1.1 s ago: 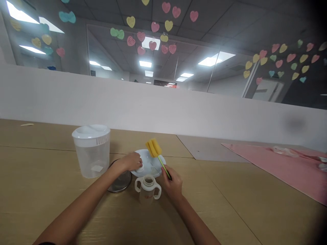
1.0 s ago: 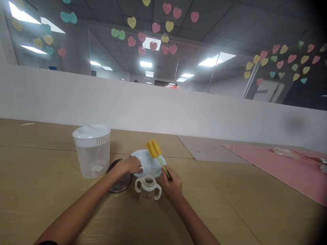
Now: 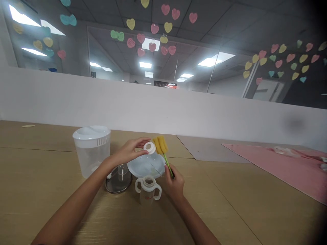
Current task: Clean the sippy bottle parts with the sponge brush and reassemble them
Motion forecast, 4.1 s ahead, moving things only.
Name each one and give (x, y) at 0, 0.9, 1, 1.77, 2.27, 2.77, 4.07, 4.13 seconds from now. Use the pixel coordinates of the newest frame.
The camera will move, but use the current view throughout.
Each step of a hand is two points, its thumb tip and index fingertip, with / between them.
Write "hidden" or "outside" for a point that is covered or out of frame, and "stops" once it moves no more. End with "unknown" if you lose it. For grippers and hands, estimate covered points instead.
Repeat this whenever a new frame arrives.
white screw collar ring: (150, 148) (130, 155) (122, 165) (138, 158) (120, 169) (120, 181) stops
clear silicone nipple: (154, 171) (154, 171) (154, 171) (154, 171) (154, 171) (154, 171) (143, 166) (143, 166)
left hand: (149, 152)/(152, 140) (131, 155)/(127, 154) (127, 163)/(120, 164) (136, 163)/(138, 156) (121, 173)/(121, 166) (129, 174)/(129, 168) (144, 161)/(151, 158) (143, 160)/(151, 158)

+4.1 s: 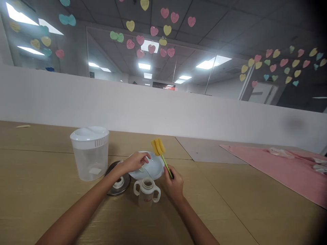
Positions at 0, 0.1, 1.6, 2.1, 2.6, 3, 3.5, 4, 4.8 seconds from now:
yellow sponge brush with green handle: (163, 158) (163, 158) (160, 159) (159, 160) (157, 160) (157, 160) (157, 160) (155, 162) (153, 164)
white screw collar ring: (119, 183) (119, 183) (119, 183) (119, 183) (119, 183) (121, 184) (120, 177) (116, 176) (117, 180)
clear silicone nipple: (142, 167) (142, 168) (113, 171) hidden hidden hidden hidden hidden hidden
left hand: (142, 162)/(150, 159) (142, 162)/(150, 159) (116, 165)/(117, 163) unknown
right hand: (166, 168)/(163, 166) (166, 168)/(163, 166) (164, 169)/(162, 166) (163, 170)/(161, 166) (162, 170)/(161, 167) (162, 170)/(160, 167) (162, 171)/(160, 168) (162, 171)/(159, 168) (160, 172)/(158, 170)

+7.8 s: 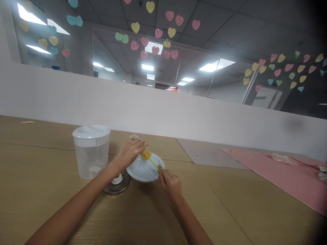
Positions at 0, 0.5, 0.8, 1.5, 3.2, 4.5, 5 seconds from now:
yellow sponge brush with green handle: (152, 162) (165, 156) (168, 162) (161, 166) stops
clear sippy bottle with white handles: (137, 145) (135, 144) (134, 144) (145, 195) (145, 190) stops
clear silicone nipple: hidden hidden hidden hidden (120, 159) (143, 156) (149, 160)
left hand: (139, 149)/(148, 147) (136, 150)/(144, 149) (138, 150)/(140, 133) (147, 201)/(163, 172) (119, 156)/(119, 156) (144, 155)/(146, 157) (146, 155)/(151, 159)
right hand: (161, 171)/(158, 166) (173, 169)/(171, 163) (173, 173)/(171, 167) (155, 177)/(154, 177) (167, 168)/(161, 174) (144, 209)/(140, 204) (147, 207)/(142, 200)

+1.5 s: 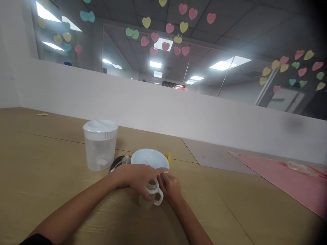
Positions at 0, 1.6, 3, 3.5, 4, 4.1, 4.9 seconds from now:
clear silicone nipple: hidden (126, 154) (149, 154) (154, 157) (157, 161) (157, 162) (162, 170)
thin wire straw brush: hidden (158, 172) (150, 167) (153, 168) (162, 170) stops
left hand: (152, 197)/(169, 171) (125, 152)/(124, 151) (149, 152)/(151, 155) (152, 153)/(156, 157) (155, 159)/(155, 167) (157, 160)/(156, 169) (162, 167)/(163, 174)
right hand: (160, 175)/(158, 175) (172, 167)/(166, 172) (149, 205)/(144, 200) (152, 204)/(146, 197) (170, 197)/(161, 188) (172, 194)/(163, 187) (172, 188)/(163, 187)

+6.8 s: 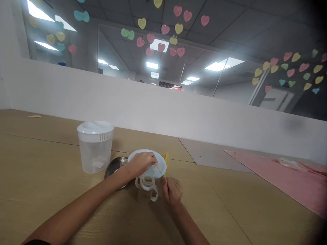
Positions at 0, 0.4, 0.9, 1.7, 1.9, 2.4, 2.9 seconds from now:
clear silicone nipple: (155, 163) (150, 160) (147, 158) (146, 165) (144, 161) (153, 158) (156, 178)
left hand: (155, 162)/(155, 167) (151, 158)/(153, 161) (147, 157)/(148, 159) (141, 166)/(142, 170) (145, 159)/(145, 164) (153, 160)/(154, 166) (150, 178)/(146, 183)
right hand: (165, 178)/(165, 191) (167, 178)/(164, 190) (168, 180)/(166, 194) (169, 168)/(170, 180) (165, 169)/(166, 180) stops

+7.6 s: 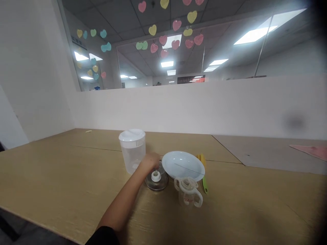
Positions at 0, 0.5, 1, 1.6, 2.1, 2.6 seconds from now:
white screw collar ring: (156, 176) (154, 176) (174, 151) (186, 154) (186, 150) (184, 151)
small straw with white weighted end: hidden hidden (167, 149) (177, 153) (178, 147) (176, 151)
left hand: (158, 170)/(157, 169) (154, 174)/(157, 172) (167, 149)/(169, 150) (176, 151)/(176, 154) (178, 148)/(180, 145) (179, 153)/(175, 148)

